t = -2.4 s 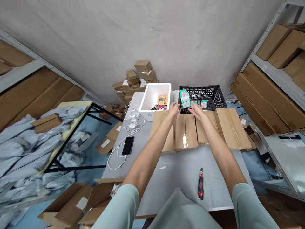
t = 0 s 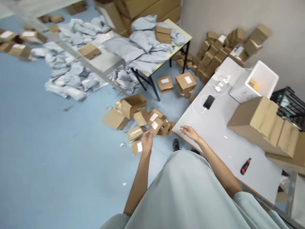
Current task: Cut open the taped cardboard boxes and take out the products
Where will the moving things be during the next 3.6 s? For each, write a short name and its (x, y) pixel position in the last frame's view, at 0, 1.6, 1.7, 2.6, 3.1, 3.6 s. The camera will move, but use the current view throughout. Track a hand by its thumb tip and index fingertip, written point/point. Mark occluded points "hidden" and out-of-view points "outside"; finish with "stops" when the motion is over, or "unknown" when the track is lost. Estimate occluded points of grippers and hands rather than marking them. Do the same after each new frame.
long taped cardboard box with white label: (292, 156) (290, 147) (289, 149) (278, 162) (250, 156) (225, 136)
left hand: (151, 131)/(150, 132) (303, 170)/(296, 161) (302, 172)/(294, 162) (293, 180)/(282, 171) (247, 146)/(241, 143) (218, 135)/(215, 128)
right hand: (178, 129)/(178, 129) outside/(304, 166) outside/(304, 170) outside (304, 182)/(298, 177) (259, 162)/(253, 158)

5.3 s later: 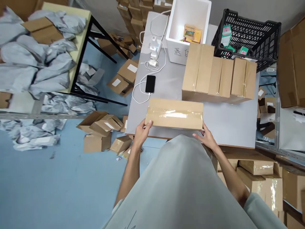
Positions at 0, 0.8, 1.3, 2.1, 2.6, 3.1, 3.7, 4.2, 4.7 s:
long taped cardboard box with white label: (175, 114) (176, 117) (176, 117) (174, 130) (175, 126) (176, 127) (174, 125) (173, 128) (176, 127)
left hand: (152, 120)/(152, 119) (155, 117)/(155, 112) (155, 128)/(157, 126) (149, 131)/(149, 124) (147, 131)/(154, 128) (153, 134)/(155, 129) unknown

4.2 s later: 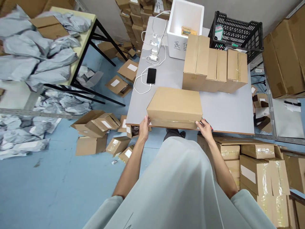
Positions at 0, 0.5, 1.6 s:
left hand: (145, 115)/(152, 112) (154, 106)/(154, 103) (157, 111)/(157, 110)
right hand: (196, 122)/(195, 117) (203, 110)/(200, 109) (198, 116)/(197, 118)

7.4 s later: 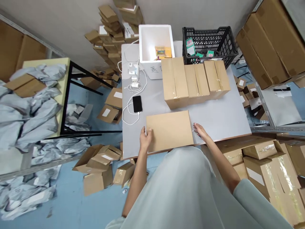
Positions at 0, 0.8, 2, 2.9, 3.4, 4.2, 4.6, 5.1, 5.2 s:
long taped cardboard box with white label: hidden (170, 130) (170, 130) (170, 130) (167, 131) (174, 126) (166, 130) (161, 131) (161, 132)
large taped cardboard box: (175, 81) (174, 82) (197, 79) (197, 76) stops
small taped cardboard box: (197, 81) (197, 81) (222, 77) (218, 77) stops
small taped cardboard box: (217, 78) (219, 76) (243, 74) (235, 72) stops
red and black utility knife: hidden (203, 134) (203, 134) (200, 130) (196, 122) (210, 127) (189, 121) (167, 136) (166, 137)
right hand: (194, 122)/(192, 124) (223, 85)/(223, 87) (246, 85)/(242, 87) (198, 127)/(199, 129) (197, 116)/(196, 120) (210, 123)/(207, 125) (186, 124)/(190, 117) (172, 138)/(169, 132) (173, 139)/(167, 133)

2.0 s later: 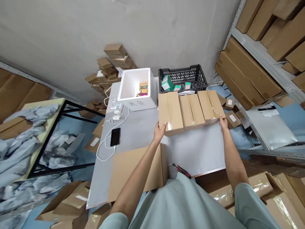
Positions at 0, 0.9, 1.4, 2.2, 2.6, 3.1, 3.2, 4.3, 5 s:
long taped cardboard box with white label: (137, 172) (137, 172) (129, 178) (134, 174) (120, 183) (116, 185) (116, 185) (117, 186) (119, 185)
red and black utility knife: (182, 170) (177, 167) (167, 161) (177, 171) (147, 168) (123, 189) (122, 190) (114, 192) (105, 197)
left hand: (166, 121)/(161, 120) (115, 169)/(116, 166) (106, 162)/(122, 157) (115, 178)/(118, 168) (110, 186)/(117, 171) (108, 195)/(117, 176) (108, 196)/(117, 177) (107, 198)/(118, 178) (107, 198)/(118, 177)
right hand: (221, 113)/(220, 114) (175, 164)/(177, 165) (167, 155)/(168, 159) (176, 166)/(176, 167) (142, 173)/(152, 161) (126, 194)/(127, 182) (127, 194)/(125, 184) (124, 194)/(114, 189) (114, 201)/(105, 195)

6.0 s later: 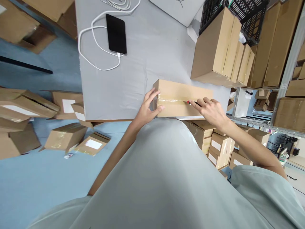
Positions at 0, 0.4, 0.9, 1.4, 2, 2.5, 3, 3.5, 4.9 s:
long taped cardboard box with white label: (184, 99) (182, 98) (177, 98) (189, 97) (192, 96) (204, 99) (214, 98) (207, 99) (205, 98)
red and black utility knife: (192, 103) (211, 103) (216, 102) (211, 102) (208, 107) (208, 110) (228, 111) (207, 111) (192, 110)
left hand: (164, 108)/(160, 91) (163, 106)/(157, 90) (166, 102)/(152, 88) (187, 99)/(189, 86) (200, 98)/(207, 87) (208, 101)/(224, 83) (194, 101)/(205, 77) (185, 101)/(188, 81) (188, 89)/(186, 85)
right hand: (202, 107)/(190, 102) (221, 107)/(209, 101) (223, 103)/(215, 100) (213, 104)/(209, 100) (209, 107)/(205, 104) (209, 106)/(205, 108) (230, 109)/(228, 110) (206, 118)/(208, 105) (194, 118)/(193, 106)

